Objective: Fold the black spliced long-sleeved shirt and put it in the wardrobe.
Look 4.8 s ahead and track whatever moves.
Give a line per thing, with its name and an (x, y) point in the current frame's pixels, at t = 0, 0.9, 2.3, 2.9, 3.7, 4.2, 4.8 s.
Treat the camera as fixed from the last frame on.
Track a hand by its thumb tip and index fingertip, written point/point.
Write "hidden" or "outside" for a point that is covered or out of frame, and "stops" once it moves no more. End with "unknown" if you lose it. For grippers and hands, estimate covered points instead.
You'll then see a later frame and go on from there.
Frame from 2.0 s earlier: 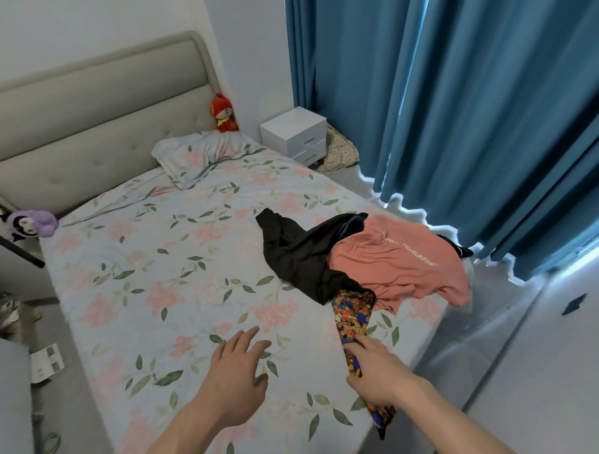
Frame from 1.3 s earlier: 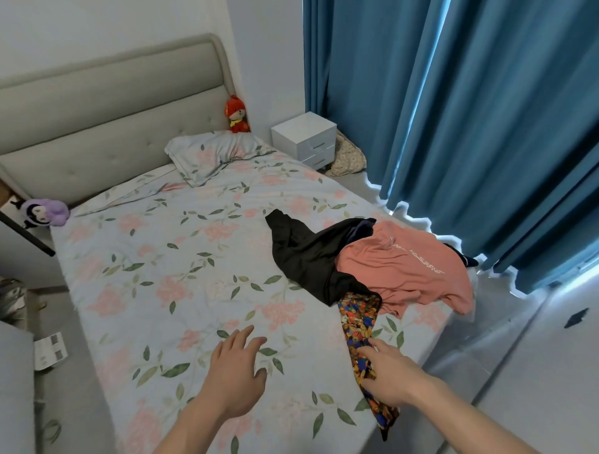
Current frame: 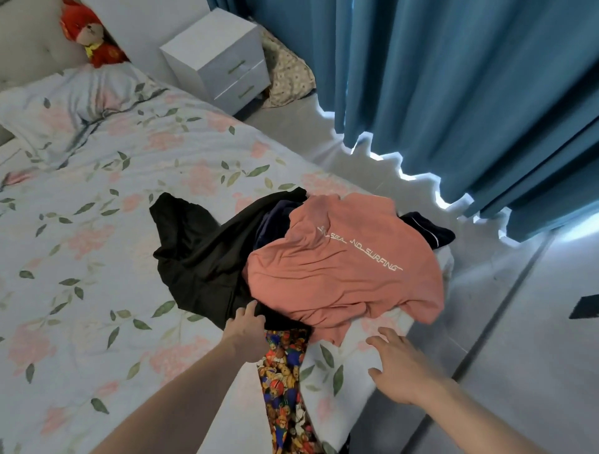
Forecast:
black long-sleeved shirt with colorful bear-print panel: (225, 276) (204, 292) outside outside outside outside outside
left hand: (263, 340)/(264, 319) (202, 352)/(212, 355) outside unknown
right hand: (371, 365)/(368, 333) (330, 415)/(331, 363) outside outside unknown

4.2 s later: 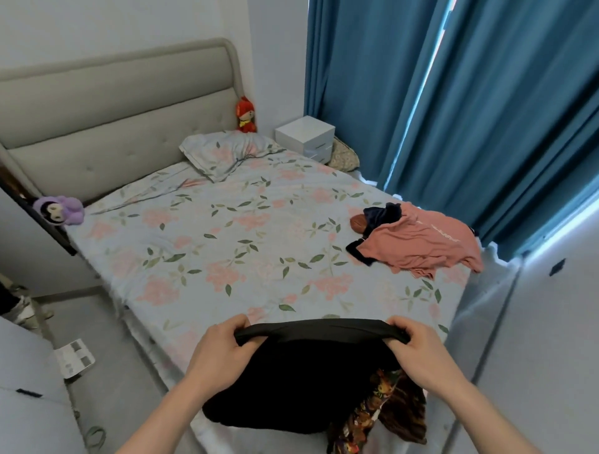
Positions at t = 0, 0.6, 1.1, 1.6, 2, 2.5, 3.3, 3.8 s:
black long-sleeved shirt with colorful bear-print panel: (314, 374) (239, 420) outside outside (197, 387) (204, 358) (236, 290) (251, 312)
left hand: (260, 335)/(242, 341) (157, 389)/(147, 382) (95, 398)/(63, 403) (91, 373)/(44, 380) (135, 303)/(114, 310) (151, 277)/(131, 285) (203, 196)/(186, 193) (191, 314)/(190, 305)
right hand: (386, 337)/(384, 346) (323, 428)/(307, 443) outside outside (272, 366)/(268, 380) (289, 331)/(280, 335) (321, 255)/(327, 260) (267, 360)/(283, 362)

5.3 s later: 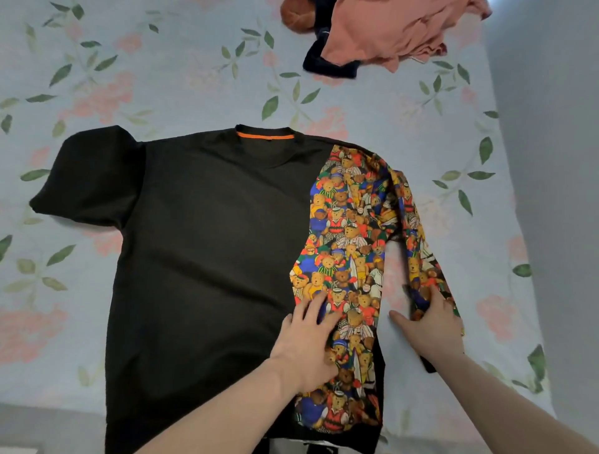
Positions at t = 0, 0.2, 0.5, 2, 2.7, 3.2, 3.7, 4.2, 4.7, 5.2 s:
black long-sleeved shirt with colorful bear-print panel: (257, 281) (256, 280) (255, 271) (254, 267) (244, 281) (247, 279) (234, 262) (235, 253) (228, 247) (250, 268)
left hand: (338, 365)/(342, 305) (352, 372)/(364, 315) (363, 327)/(366, 276) (246, 329)/(248, 282) (223, 377)/(217, 309) (221, 375)/(217, 306) (177, 286)/(182, 261) (68, 183)/(60, 207) (87, 139)/(77, 119) (180, 316)/(178, 295)
right hand: (391, 312)/(433, 289) (430, 294)/(429, 297) (527, 235)/(520, 234) (318, 298)/(317, 252) (302, 344)/(322, 300) (297, 295)/(326, 259) (229, 292)/(256, 243) (230, 307)/(252, 241) (230, 306)/(252, 241) (275, 284)/(277, 250)

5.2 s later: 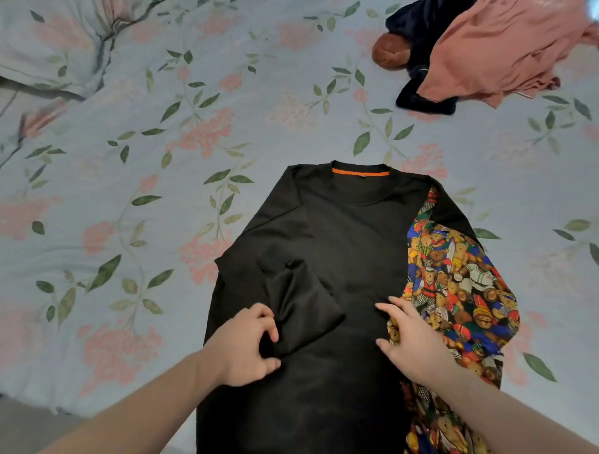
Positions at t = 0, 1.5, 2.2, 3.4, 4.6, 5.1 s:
black long-sleeved shirt with colorful bear-print panel: (346, 314) (353, 334) (355, 324) (353, 330) (377, 314) (369, 283)
left hand: (282, 364)/(278, 339) (360, 411)/(343, 348) (350, 371)/(335, 292) (313, 380)/(290, 335) (220, 330)/(208, 313) (274, 252)/(251, 253)
right hand: (376, 337)/(378, 298) (400, 422)/(422, 361) (395, 376)/(426, 306) (410, 400)/(442, 348) (541, 396)/(537, 386) (487, 296)/(503, 301)

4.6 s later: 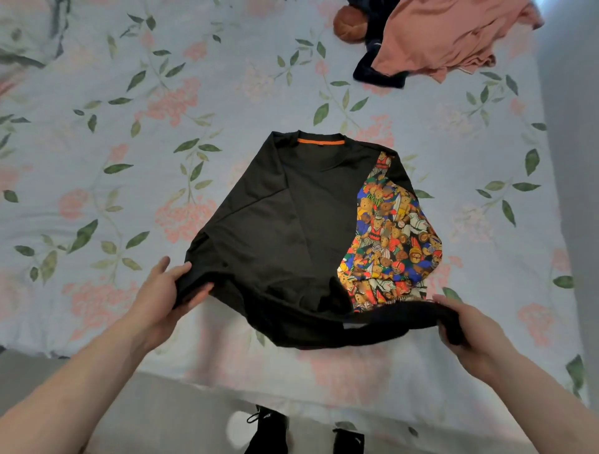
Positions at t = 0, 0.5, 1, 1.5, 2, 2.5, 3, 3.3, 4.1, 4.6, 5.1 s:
black long-sleeved shirt with colorful bear-print panel: (318, 253) (318, 234) (318, 233) (316, 231) (313, 228) (315, 229) (313, 228) (313, 228) (318, 257) (315, 261) (314, 261)
left hand: (190, 269)/(181, 259) (237, 208)/(218, 212) (300, 238)/(298, 228) (284, 215)/(272, 197) (283, 217)/(271, 199) (285, 176)/(267, 162) (271, 149)/(276, 147) (246, 171)/(264, 161) (256, 263)/(258, 251) (335, 275)/(299, 220) (340, 276)/(297, 221)
right hand: (435, 305)/(435, 300) (410, 240)/(425, 245) (368, 244)/(389, 222) (359, 235)/(398, 217) (357, 235)/(397, 218) (375, 198)/(408, 191) (386, 164)/(390, 165) (413, 196)/(405, 189) (394, 281)/(390, 282) (391, 257)/(416, 252) (391, 258)/(425, 256)

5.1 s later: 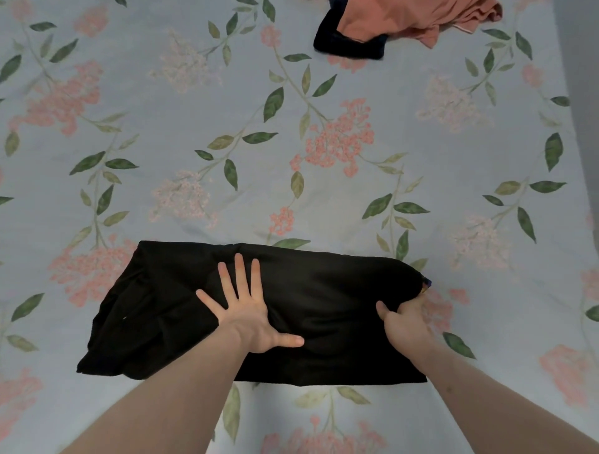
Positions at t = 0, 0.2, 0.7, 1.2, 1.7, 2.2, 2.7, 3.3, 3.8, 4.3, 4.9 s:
black long-sleeved shirt with colorful bear-print panel: (276, 314) (276, 315) (278, 318) (268, 317) (268, 318) (274, 328) (268, 330) (163, 343) (167, 318) (176, 312) (183, 309)
left hand: (310, 339)/(248, 261) (308, 339)/(247, 262) (308, 342)/(249, 263) (353, 343)/(333, 278) (353, 342)/(335, 277) (245, 345)/(225, 292) (290, 352)/(291, 314) (84, 289)/(130, 292) (122, 309)/(96, 277) (135, 272)/(106, 266) (153, 272)/(124, 265)
right hand: (378, 298)/(422, 288) (377, 298)/(416, 285) (392, 283)/(402, 276) (395, 285)/(407, 284) (396, 295)/(411, 284) (402, 307)/(402, 302) (366, 323)/(377, 292) (113, 283)/(152, 262) (192, 304)/(205, 255) (186, 304)/(220, 259) (197, 299)/(230, 260)

